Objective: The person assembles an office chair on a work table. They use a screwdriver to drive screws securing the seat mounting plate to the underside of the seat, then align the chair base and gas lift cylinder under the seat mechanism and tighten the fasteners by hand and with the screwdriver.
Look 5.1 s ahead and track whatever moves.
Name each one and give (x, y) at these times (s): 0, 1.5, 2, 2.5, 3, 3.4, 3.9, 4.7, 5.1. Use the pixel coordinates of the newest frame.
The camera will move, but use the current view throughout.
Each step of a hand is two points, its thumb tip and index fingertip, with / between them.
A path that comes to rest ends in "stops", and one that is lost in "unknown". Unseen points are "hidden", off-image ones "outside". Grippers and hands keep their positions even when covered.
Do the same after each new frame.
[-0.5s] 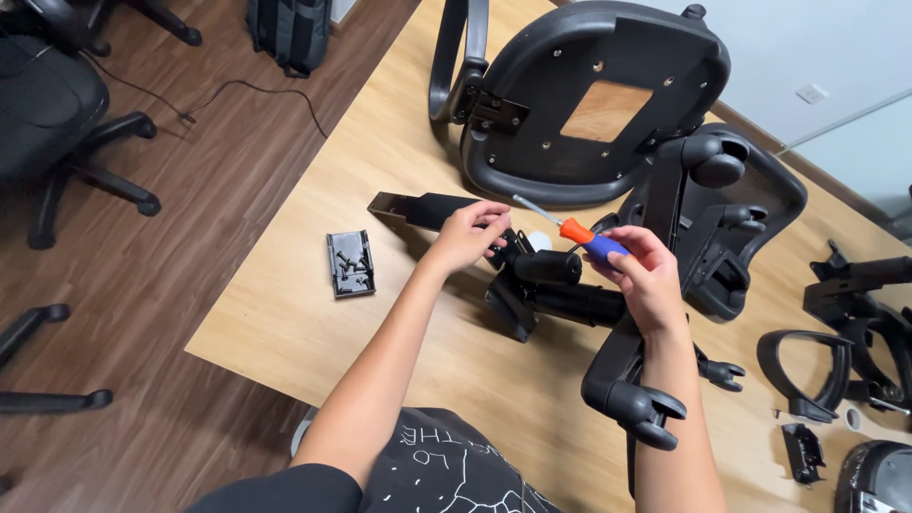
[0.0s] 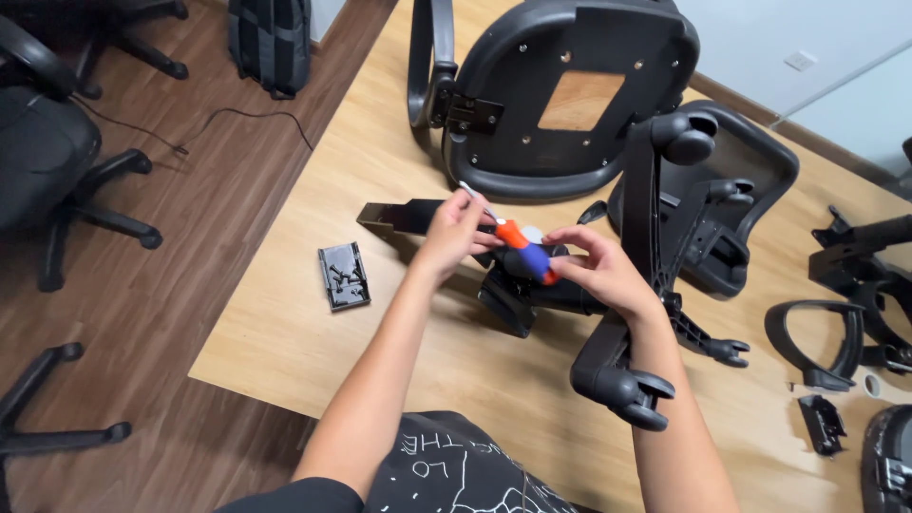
orange and blue screwdriver: (512, 237) (430, 301) (418, 289) stops
left hand: (483, 198)/(489, 203) (409, 266)/(411, 268) (496, 258)/(482, 253) (501, 222)/(499, 231) stops
right hand: (556, 264)/(551, 239) (547, 254)/(556, 226) (540, 271)/(553, 247) (533, 265)/(553, 267) (542, 272)/(548, 242) (525, 248)/(543, 265) (541, 270)/(549, 239) (540, 270)/(546, 233) (534, 252)/(551, 250)

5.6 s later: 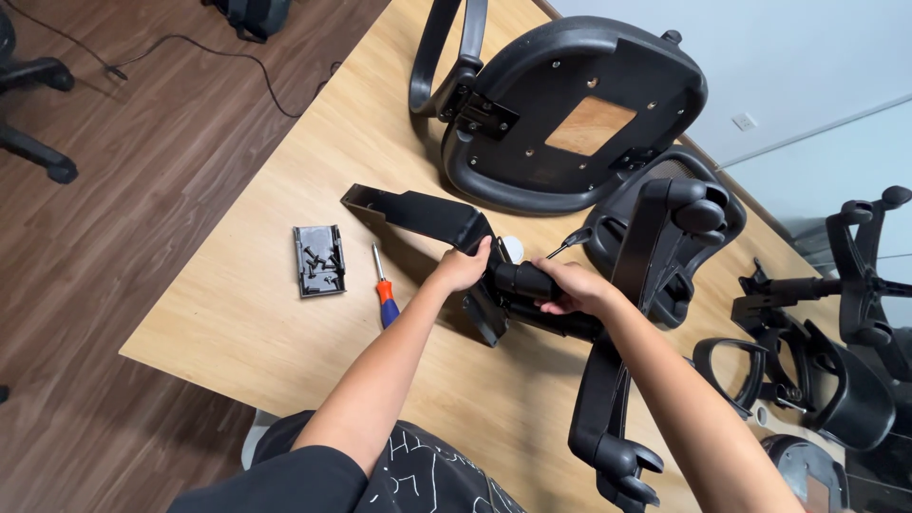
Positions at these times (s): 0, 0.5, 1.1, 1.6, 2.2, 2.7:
right hand: (534, 260)/(533, 289) (541, 262)/(541, 279) (535, 280)/(543, 271) (535, 284)/(542, 265) (533, 297)/(550, 265) (534, 291)/(550, 264)

